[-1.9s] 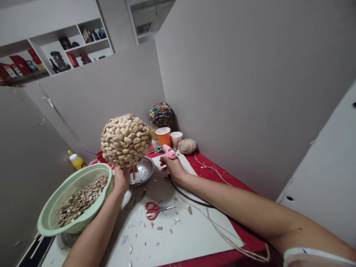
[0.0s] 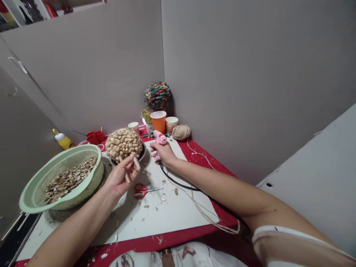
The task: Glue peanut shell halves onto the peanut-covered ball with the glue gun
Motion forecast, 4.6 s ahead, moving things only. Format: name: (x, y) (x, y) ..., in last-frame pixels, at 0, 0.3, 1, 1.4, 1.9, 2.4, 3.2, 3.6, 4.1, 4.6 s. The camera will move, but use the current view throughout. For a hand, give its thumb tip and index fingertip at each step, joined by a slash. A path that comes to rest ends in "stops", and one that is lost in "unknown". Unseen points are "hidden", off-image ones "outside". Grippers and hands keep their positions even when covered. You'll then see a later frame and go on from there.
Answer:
pink hot glue gun: (160, 138) (161, 138) (144, 99) (141, 123) (143, 123) (143, 124) (143, 124) (137, 138) (135, 149) (136, 146)
left hand: (134, 156)/(135, 156) (129, 159)/(140, 166) (113, 155)/(106, 135) (127, 154)/(121, 130) (128, 151)/(123, 130) (129, 150)/(126, 133) (127, 149)/(126, 133) (127, 149)/(125, 130) (125, 150)/(123, 132) unknown
right hand: (149, 141)/(149, 144) (150, 141)/(150, 143) (133, 108)/(137, 110) (133, 130)/(136, 130) (135, 131)/(138, 130) (136, 131)/(138, 130) (135, 131)/(138, 131) (131, 144)/(131, 142) (130, 152)/(134, 150) (130, 150)/(136, 148)

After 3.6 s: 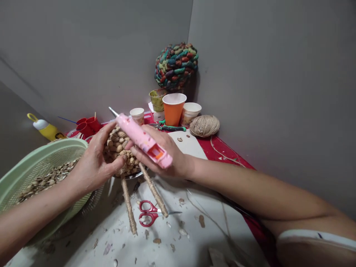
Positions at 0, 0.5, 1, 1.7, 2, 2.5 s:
peanut-covered ball with two stick legs: (122, 148) (121, 152) stops
pink hot glue gun: (143, 140) (138, 156) (141, 151) (135, 156) (137, 154) (137, 153)
right hand: (133, 150)/(132, 146) (131, 162)/(137, 157) (131, 158)/(140, 155) (129, 162)/(140, 160) (131, 160)/(139, 157) (132, 160)/(143, 159)

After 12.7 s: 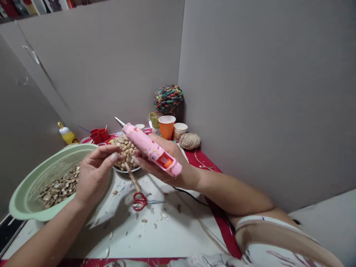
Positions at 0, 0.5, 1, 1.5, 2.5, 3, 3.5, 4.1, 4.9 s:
pink hot glue gun: (151, 149) (145, 148) (147, 147) (149, 139) (162, 132) (160, 131) (159, 133) (159, 140) (147, 146)
peanut shell half: (123, 156) (130, 155) (131, 163) (130, 159) hidden hidden hidden hidden hidden
peanut shell half: hidden hidden hidden hidden hidden hidden hidden (94, 157) (133, 169)
left hand: (119, 154)/(118, 149) (128, 157)/(126, 154) (129, 161)/(126, 154) (128, 161)/(125, 152) (78, 170)/(80, 169) (89, 167)/(87, 167) (87, 160)/(87, 160) (92, 155)/(96, 147) (130, 169)/(134, 162)
right hand: (136, 158)/(137, 153) (133, 160)/(140, 156) (135, 157)/(138, 154) (132, 156)/(137, 157) (140, 144)/(146, 144) (142, 140)/(145, 140) (140, 144)/(144, 145) (136, 153)/(139, 153) (132, 168)/(135, 164)

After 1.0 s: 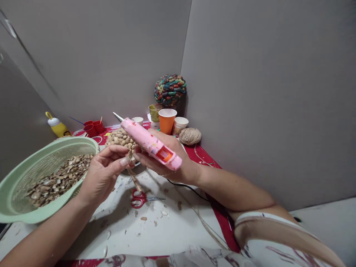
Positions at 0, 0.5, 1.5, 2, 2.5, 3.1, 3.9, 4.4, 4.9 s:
pink hot glue gun: (150, 143) (153, 135) (168, 126) (166, 125) (165, 127) (164, 136) (152, 143) (152, 147) (170, 145)
peanut shell half: hidden hidden hidden hidden hidden (87, 154) (135, 170) (133, 173) (101, 150)
left hand: (129, 159)/(125, 151) (128, 160)/(124, 148) (69, 168)/(71, 166) (82, 163)/(80, 163) (79, 156)/(79, 155) (85, 151)/(90, 142) (131, 169)/(135, 160) (131, 177)/(131, 168) (98, 154)/(81, 142)
right hand: (136, 155)/(140, 151) (133, 155)/(139, 154) (142, 139)/(148, 140) (144, 136)/(147, 135) (142, 140)/(146, 141) (137, 151)/(141, 150) (135, 169)/(137, 163) (137, 163)/(139, 158) (145, 159)/(156, 152)

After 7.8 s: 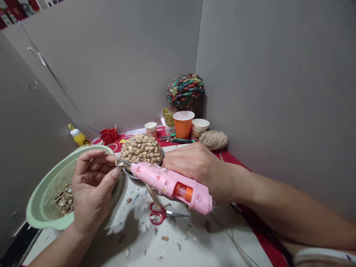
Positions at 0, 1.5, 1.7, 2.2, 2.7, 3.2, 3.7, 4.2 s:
peanut-covered ball with two stick legs: (141, 151) (141, 151) (141, 151) (141, 151) (141, 151) (145, 153) (150, 152) (151, 152)
pink hot glue gun: (170, 185) (171, 189) (170, 189) (169, 182) (166, 146) (165, 128) (163, 130) (162, 130)
peanut shell half: (120, 162) (118, 161) (118, 161) (116, 163) (118, 162) (132, 151) hidden hidden
left hand: (118, 167)/(102, 154) (117, 166)/(99, 153) (117, 166)/(99, 152) (114, 167)/(95, 153) (117, 166)/(103, 155) (132, 154)/(126, 144) (145, 155)/(144, 150) (144, 153)/(146, 156)
right hand: (167, 179)/(182, 183) (169, 180)/(186, 185) (168, 180)/(186, 185) (167, 172)/(184, 178) unknown

